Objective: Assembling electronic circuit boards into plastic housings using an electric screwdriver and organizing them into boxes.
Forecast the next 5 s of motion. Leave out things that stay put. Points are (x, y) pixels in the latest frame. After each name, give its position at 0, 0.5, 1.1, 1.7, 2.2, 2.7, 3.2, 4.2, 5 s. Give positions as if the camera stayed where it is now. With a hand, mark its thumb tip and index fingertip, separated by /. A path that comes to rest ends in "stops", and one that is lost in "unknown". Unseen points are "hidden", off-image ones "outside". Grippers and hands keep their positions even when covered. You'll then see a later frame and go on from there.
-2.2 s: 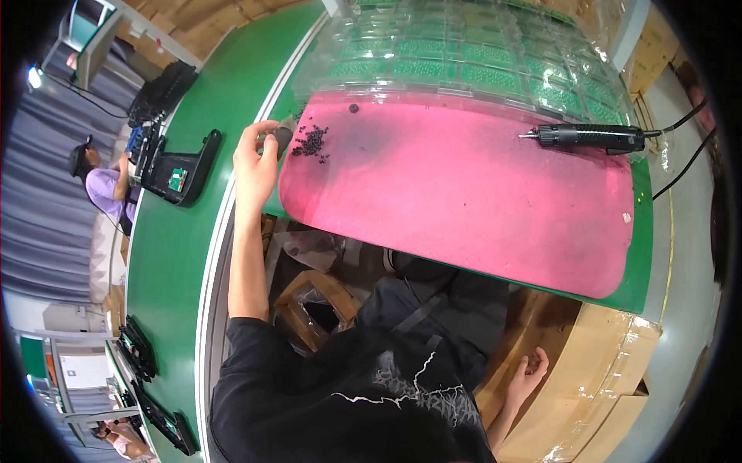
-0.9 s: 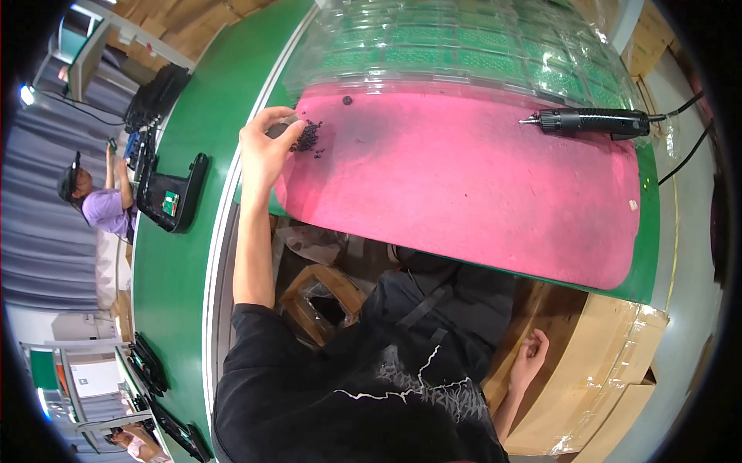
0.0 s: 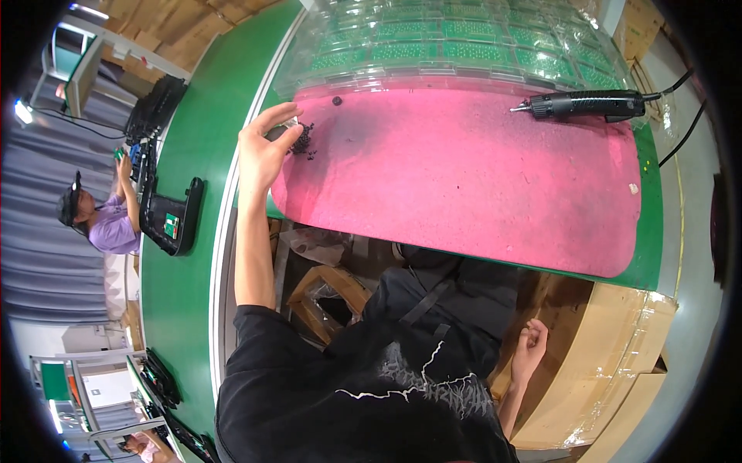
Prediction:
small blade cutter with black taped handle: (279, 131) (264, 128) (554, 312) (646, 282) (609, 367) (578, 439) (593, 405) (583, 441) (597, 431)
large taped cardboard box: (586, 362) (586, 362) (586, 362) (586, 362) (586, 362) (586, 362) (586, 362) (567, 358) (573, 352)
left hand: (298, 126)/(297, 109) (280, 119)/(279, 116) (546, 329)/(566, 290) (376, 229)/(373, 216) (455, 215)/(449, 236) (464, 205)/(459, 211) (449, 208)/(445, 219) (520, 323)/(526, 326) (515, 361)/(538, 349)
right hand: (526, 330)/(531, 322) (525, 327)/(530, 319) (539, 303)/(549, 296) (645, 283)/(648, 286) (606, 374)/(612, 364) (578, 438)/(574, 443) (593, 406)/(591, 410) (583, 436)/(579, 437) (626, 395)/(622, 398)

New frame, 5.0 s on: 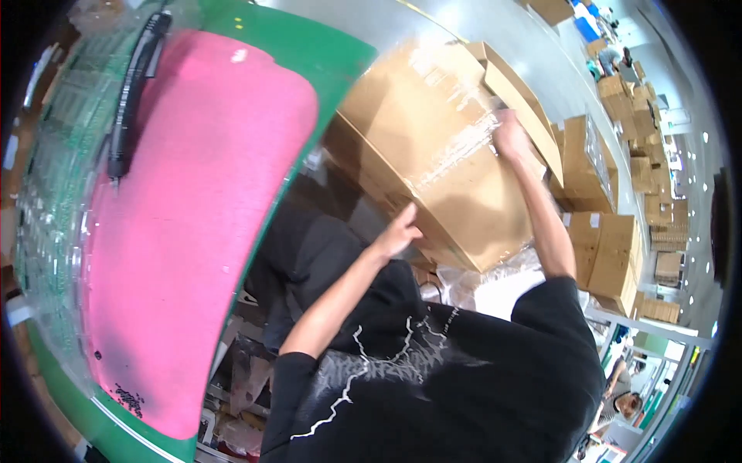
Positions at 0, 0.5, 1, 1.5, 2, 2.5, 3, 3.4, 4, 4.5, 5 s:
small blade cutter with black taped handle: (534, 149) (531, 140) (521, 218) (526, 209) (499, 108) (413, 74) (505, 109) (512, 186) (505, 278) (576, 255) (525, 169)
large taped cardboard box: (435, 156) (435, 148) (435, 148) (435, 148) (435, 148) (434, 148) (443, 153) (457, 177) (431, 171) (439, 177) (454, 164)
left hand: (420, 232)/(416, 200) (394, 221)/(392, 194) (413, 229)/(403, 206) (408, 233)/(400, 210) (403, 226)/(394, 196) (402, 227)/(396, 193) (416, 215)/(415, 192) (455, 94)/(441, 89) (411, 111)/(387, 97) (411, 121)/(410, 100) (404, 141)/(407, 141)
right hand: (509, 109)/(510, 112) (534, 148)/(529, 151) (521, 220)/(523, 222) (530, 207)/(530, 205) (497, 109)/(498, 105) (418, 69)/(420, 75) (503, 110)/(503, 114) (521, 187)/(504, 189) (490, 276)/(483, 271) (553, 246)/(558, 252) (525, 165)/(529, 162)

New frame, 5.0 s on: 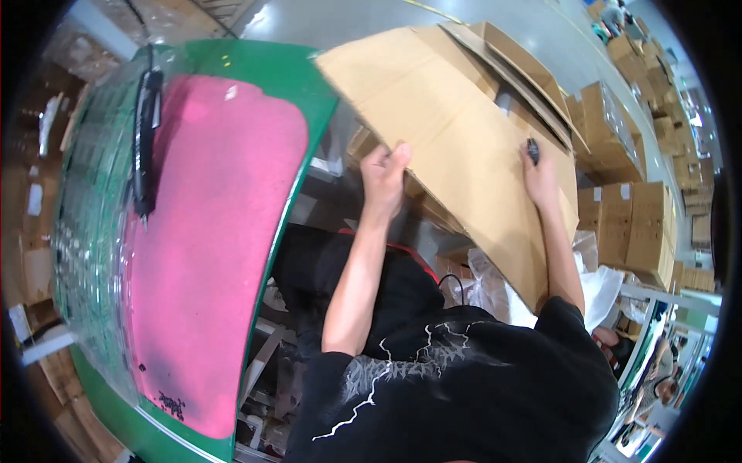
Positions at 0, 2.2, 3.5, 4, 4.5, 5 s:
small blade cutter with black taped handle: (533, 150) hidden (474, 197) (483, 127) (454, 149) (422, 173)
large taped cardboard box: (464, 156) (448, 159) (464, 168) (447, 171) (442, 148) (420, 187)
left hand: (400, 145)/(405, 144) (422, 192)/(407, 160) (342, 186)/(347, 183) (392, 186)/(360, 164) (399, 166)/(375, 146) (406, 198)/(408, 195)
right hand: (533, 146)/(538, 142) outside (462, 202)/(467, 183) (463, 119)/(460, 114) (347, 92)/(337, 76) (409, 178)/(406, 156)

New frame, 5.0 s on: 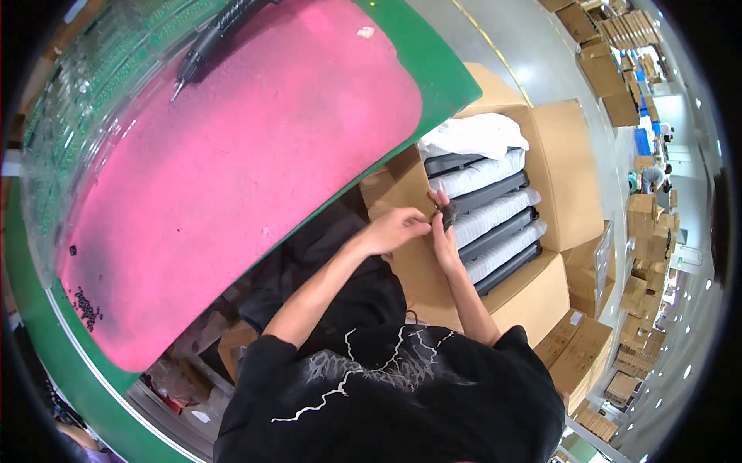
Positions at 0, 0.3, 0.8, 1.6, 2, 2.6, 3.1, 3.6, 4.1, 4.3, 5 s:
small blade cutter with black taped handle: (449, 215) (418, 242) (93, 356) stops
glossy black plastic housing: hidden hidden hidden (486, 189) (491, 194) (352, 169) (215, 202) stops
green circuit board: hidden hidden hidden hidden hidden hidden hidden (31, 129) hidden (39, 228) (170, 261)
left hand: (425, 229)/(425, 226) (399, 259)/(401, 246) (107, 366)/(104, 367) (157, 302)/(147, 293) (199, 364)/(180, 287) (275, 340)/(258, 251) (114, 259)/(88, 241) (133, 201)/(124, 204) (76, 226)/(48, 206) (83, 234)/(34, 208) (176, 296)/(140, 239)
right hand: (437, 213)/(442, 192) (397, 254)/(392, 201) (364, 214)/(356, 197) (472, 185)/(480, 200) (512, 184)/(508, 186) (423, 282)/(365, 204) (143, 202)/(131, 197) (44, 138)/(44, 118) unknown

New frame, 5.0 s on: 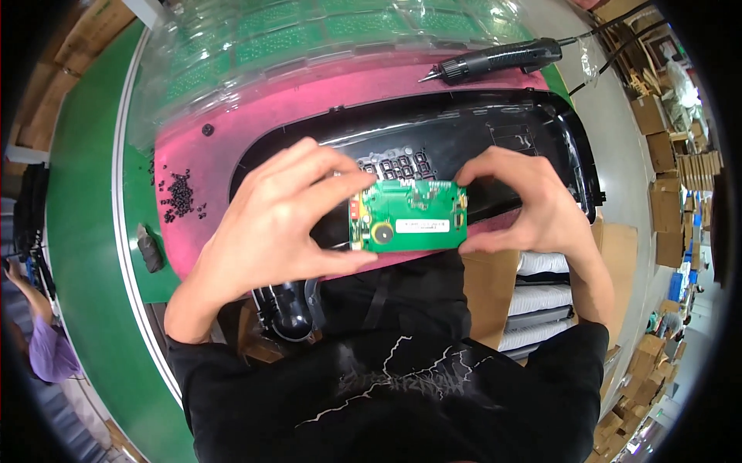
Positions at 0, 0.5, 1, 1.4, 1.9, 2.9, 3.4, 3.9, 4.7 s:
green circuit board: (408, 215) (395, 170) (395, 171) (394, 171) (397, 171) (390, 171) stops
black electric screwdriver: (499, 60) (499, 60) (499, 60) (499, 60) (499, 60) (450, 39) (492, 121) (550, 228) (489, 211)
left hand: (353, 247)/(367, 175) (354, 214)/(354, 147) (353, 214)/(355, 148) (356, 215)/(355, 150) (357, 221)/(356, 146) (348, 169)/(329, 120) (352, 178)/(347, 164) (359, 183)/(358, 173) (351, 180)/(344, 168)
right hand: (472, 245)/(469, 179) (451, 187)/(441, 136) (448, 185)/(440, 136) (452, 189)/(439, 137) (473, 167)/(470, 102) outside (635, 90)/(542, 28) (699, 325)/(691, 166) (667, 323)/(640, 124)

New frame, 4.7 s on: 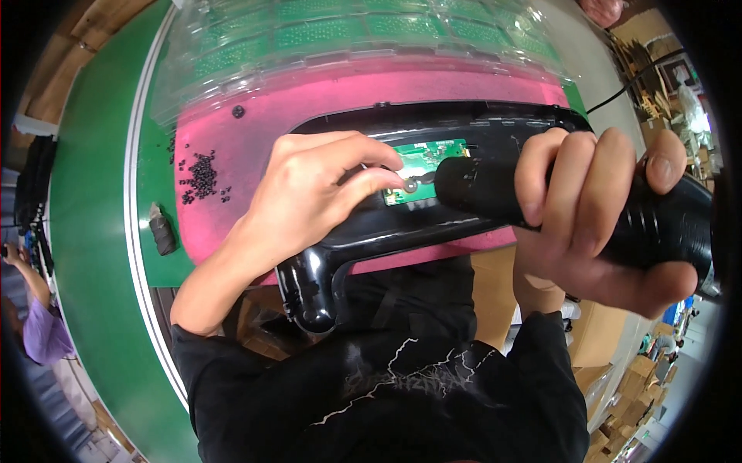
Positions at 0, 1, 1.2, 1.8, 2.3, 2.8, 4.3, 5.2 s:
black electric screwdriver: (568, 203) (564, 107) (562, 99) (540, 180) (503, 188) (524, 113) (481, 152) (479, 174)
left hand: (389, 176)/(384, 163) (389, 197)/(381, 186) (386, 199)/(376, 188) (397, 187)/(393, 171) (396, 188)/(390, 171) (378, 142)/(353, 151) (379, 163)/(370, 156) (386, 174)/(373, 167)
right hand: (677, 310)/(662, 149) (592, 96)/(544, 67) (582, 92)/(530, 62) (696, 267)/(641, 102) (689, 300)/(632, 96) (621, 127)/(508, 45) (635, 243)/(481, 80) (640, 246)/(506, 92)

